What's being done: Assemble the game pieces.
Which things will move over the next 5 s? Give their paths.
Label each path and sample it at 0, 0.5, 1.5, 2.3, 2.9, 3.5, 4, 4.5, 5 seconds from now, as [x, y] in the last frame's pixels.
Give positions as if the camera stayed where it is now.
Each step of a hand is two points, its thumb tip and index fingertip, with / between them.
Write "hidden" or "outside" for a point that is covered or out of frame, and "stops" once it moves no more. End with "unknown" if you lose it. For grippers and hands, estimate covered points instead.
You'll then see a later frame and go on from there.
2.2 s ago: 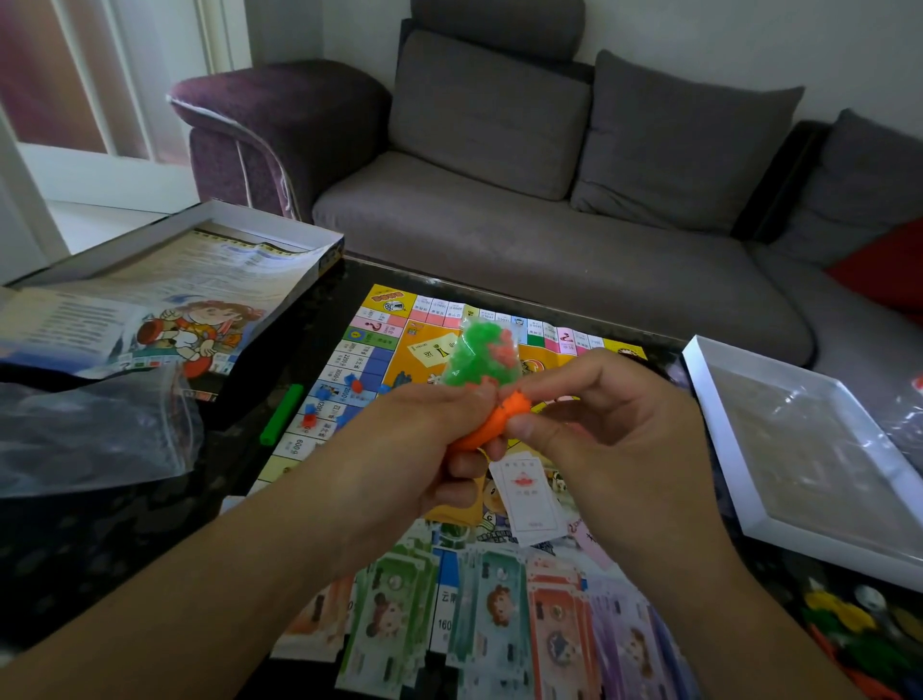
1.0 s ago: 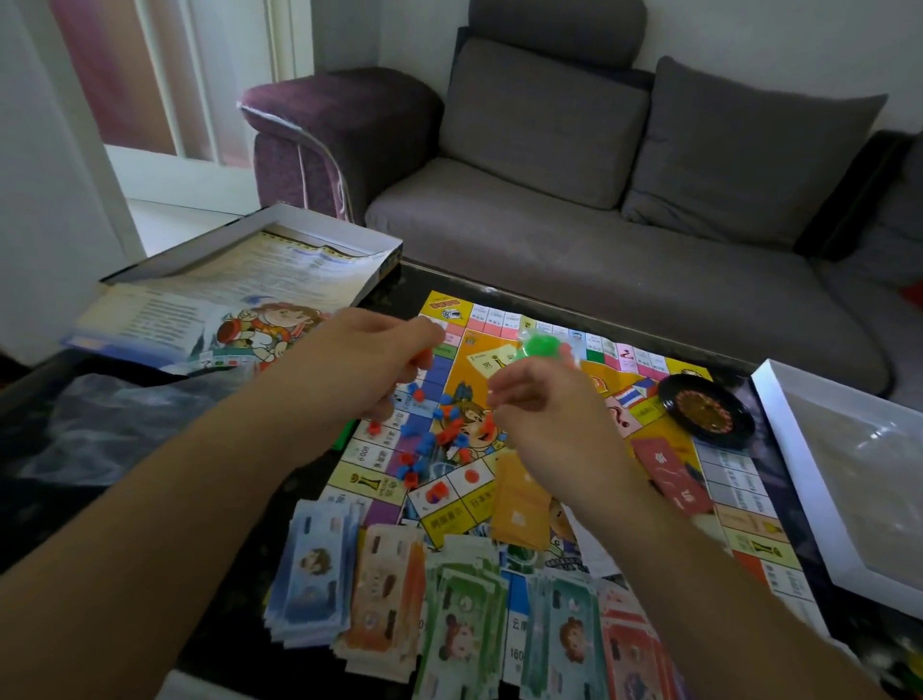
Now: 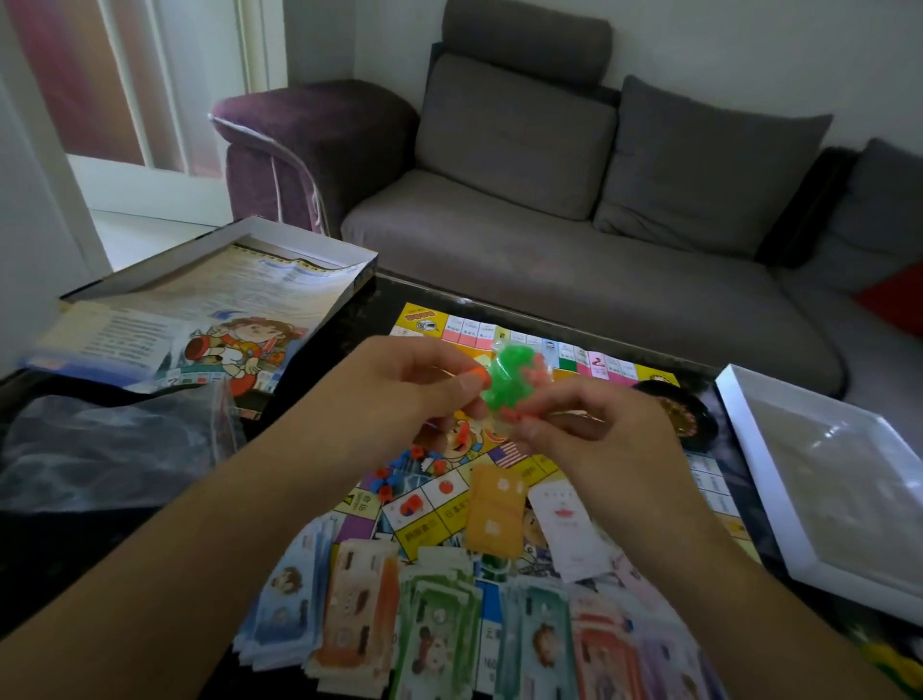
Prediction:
orange stack of game pieces: [480, 380] [589, 433] [564, 442] [337, 373] [320, 411] [308, 425] [297, 436] stops
left hand: [475, 381]/[490, 386] [589, 446]/[608, 447] [585, 434]/[611, 431] [342, 375]/[338, 387] [316, 409]/[285, 428] [361, 430]/[361, 414] [403, 444]/[418, 445] [401, 445]/[411, 436] [402, 438]/[405, 429]
right hand: [517, 428]/[521, 415] [606, 437]/[616, 425] [611, 429]/[616, 422] [544, 486]/[540, 478] [533, 511]/[520, 512] [552, 508]/[528, 509] [554, 509]/[534, 514] [553, 516]/[531, 510] [554, 518]/[528, 513]

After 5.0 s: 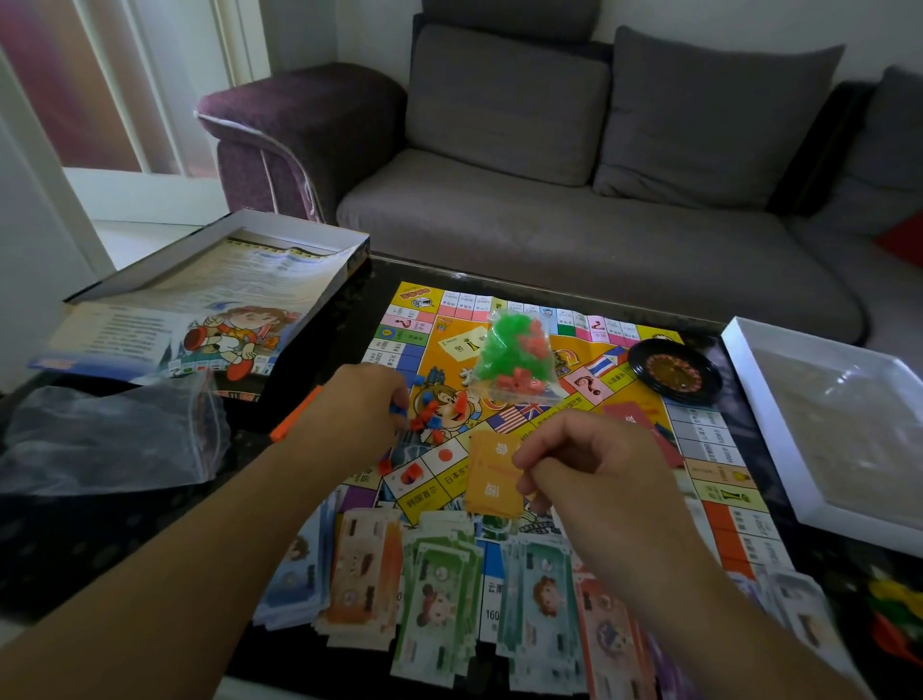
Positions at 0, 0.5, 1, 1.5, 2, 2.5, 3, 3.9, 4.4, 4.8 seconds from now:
blue stack of game pieces: hidden hidden hidden [410, 379] [527, 403] [531, 424] [510, 449] [560, 420] [560, 429] [570, 428]
left hand: [399, 411]/[402, 403] [397, 416]/[400, 406] [390, 412]/[395, 396] [410, 365]/[419, 354] [525, 409]/[537, 397] [529, 416]/[541, 425] [537, 417]/[552, 432] [554, 422]/[570, 443] stops
right hand: [542, 472]/[511, 467] [545, 476]/[516, 469] [540, 483]/[512, 478] [530, 481]/[503, 481] [529, 424]/[531, 408] [554, 409]/[541, 398] [546, 416]/[531, 388] [575, 411]/[557, 396] [555, 448]/[551, 420] [557, 439]/[561, 429]

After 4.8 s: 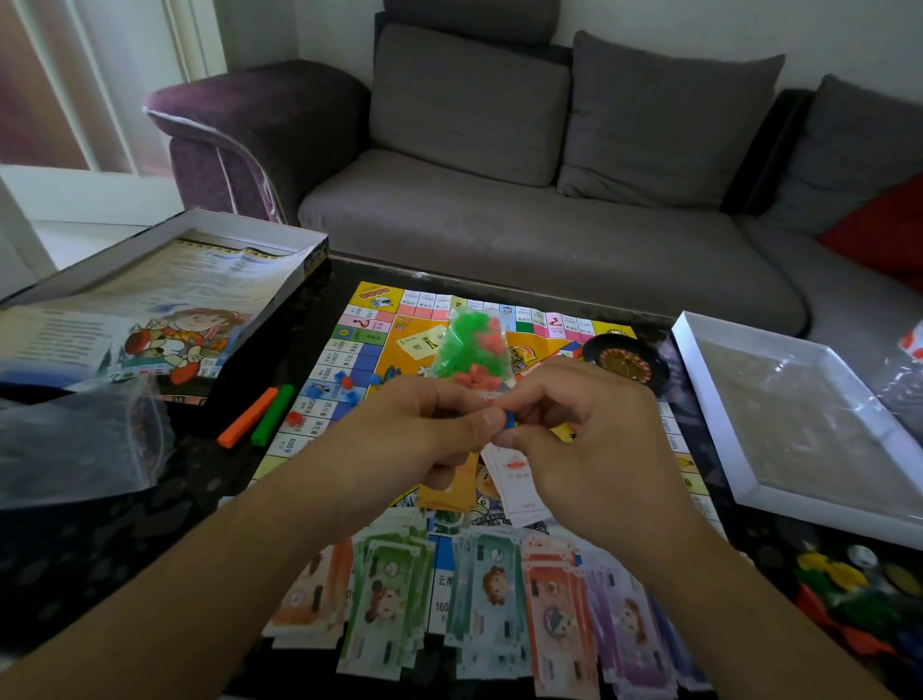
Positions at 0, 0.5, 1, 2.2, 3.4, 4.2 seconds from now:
blue stack of game pieces: [508, 420] [458, 398] [471, 398] [495, 411] [458, 401] [503, 398]
left hand: [497, 416]/[507, 441] [467, 391]/[501, 409] [464, 391]/[487, 403] [491, 412]/[492, 434] [461, 382]/[499, 402] [503, 412]/[515, 416]
right hand: [498, 432]/[499, 422] [469, 445]/[460, 423] [484, 417]/[470, 393] [497, 436]/[479, 398] [455, 440]/[434, 433] [516, 383]/[498, 381]

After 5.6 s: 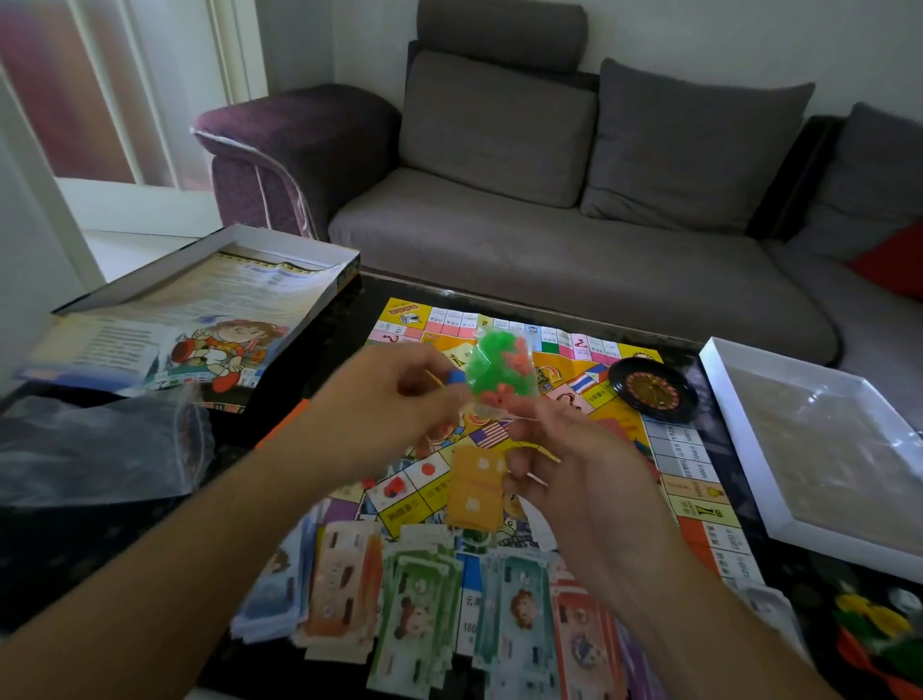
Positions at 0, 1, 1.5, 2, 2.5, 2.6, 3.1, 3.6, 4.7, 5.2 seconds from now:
blue stack of game pieces: [454, 380] [383, 407] [466, 397] [509, 393] [511, 396] [513, 390] [522, 392] [493, 412] [453, 397] [407, 388]
small blue game piece: hidden hidden [509, 413] [520, 388] [519, 392] [517, 388] [531, 390] [532, 385] hidden hidden
left hand: [468, 389]/[469, 396] [380, 415]/[381, 400] [461, 389]/[474, 410] [518, 381]/[530, 411] [517, 385]/[527, 408] [517, 378]/[528, 407] [521, 389]/[531, 416] [510, 434]/[552, 406] [456, 419]/[494, 405] [345, 372]/[369, 377]
right hand: [530, 408]/[502, 404] [427, 429]/[423, 428] [526, 413]/[502, 399] [530, 398]/[518, 381] [525, 394]/[513, 390] [508, 408]/[504, 391] [530, 402]/[516, 383] [540, 391]/[531, 377] [484, 416]/[463, 368] [420, 403]/[409, 401]

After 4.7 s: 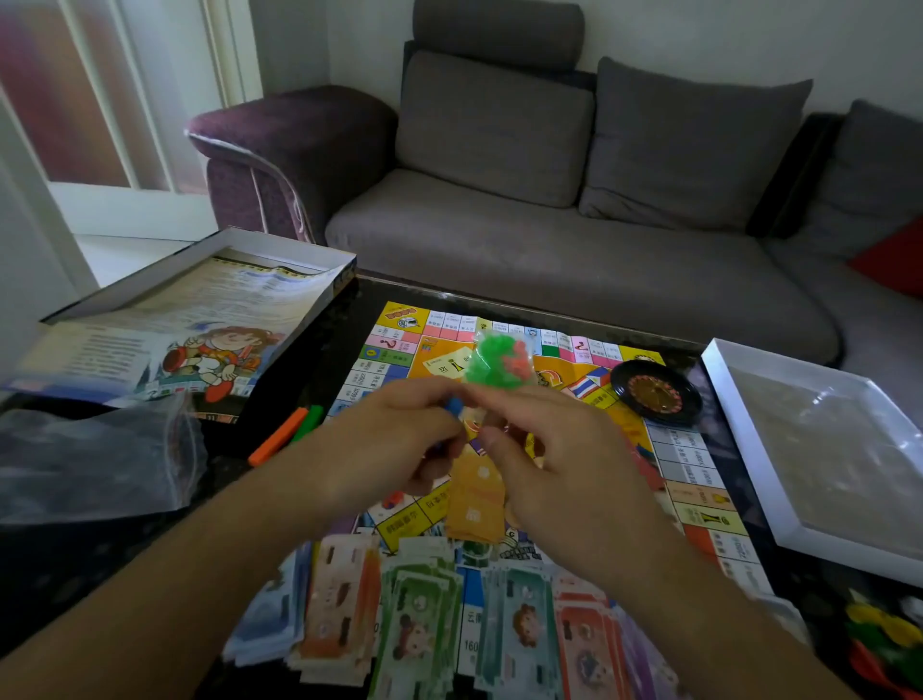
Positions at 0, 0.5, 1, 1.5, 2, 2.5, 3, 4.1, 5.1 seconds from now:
blue stack of game pieces: [453, 407] [406, 397] [369, 389] [339, 383] [443, 377] [479, 427] [475, 432] [452, 437] [438, 418]
small blue game piece: hidden hidden hidden hidden [502, 385] [546, 427] [536, 435] [538, 431] [552, 429]
left hand: [456, 429]/[495, 414] [342, 379]/[366, 383] [348, 393]/[342, 388] [371, 385]/[354, 389] [445, 373]/[470, 378] [518, 424]/[532, 413] [515, 435]/[528, 431] [527, 454]/[537, 426] [516, 437]/[527, 419]
right hand: [485, 426]/[462, 377] [419, 410]/[408, 408] [389, 395]/[388, 395] [414, 410]/[397, 403] [497, 394]/[492, 369] [537, 440]/[540, 416] [521, 445]/[524, 417] [535, 445]/[537, 424] [548, 445]/[547, 418]

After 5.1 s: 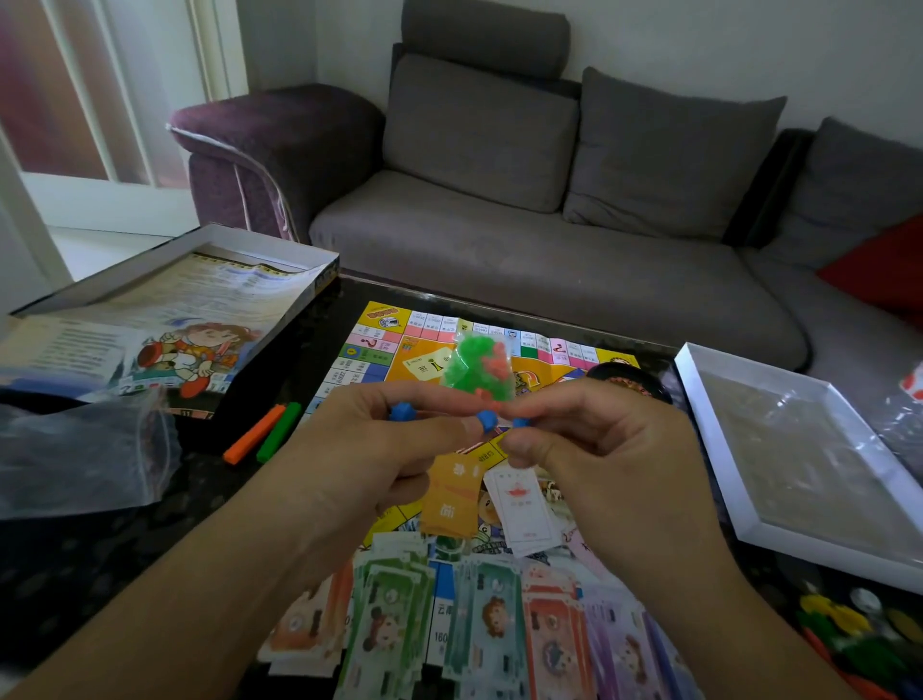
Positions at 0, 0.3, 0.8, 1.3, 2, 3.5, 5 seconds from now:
blue stack of game pieces: [408, 413] [413, 421] [421, 433] [446, 446] [466, 465] hidden hidden
small blue game piece: [519, 424] [503, 425] [505, 431] [506, 422] [485, 456] hidden hidden
small blue game piece: [319, 474] [319, 474] [319, 474] [319, 474] [319, 474] [319, 474] [290, 468]
left hand: [483, 431]/[495, 414] [496, 437]/[502, 418] [495, 444]/[503, 427] [487, 442]/[509, 440] [485, 482]/[522, 471] [287, 331]/[301, 363] [316, 352]/[311, 362]
right hand: [515, 440]/[513, 414] [515, 436]/[513, 404] [514, 445]/[522, 416] [516, 430]/[521, 406] [498, 464]/[492, 442] [340, 391]/[341, 379] [291, 468]/[290, 465]

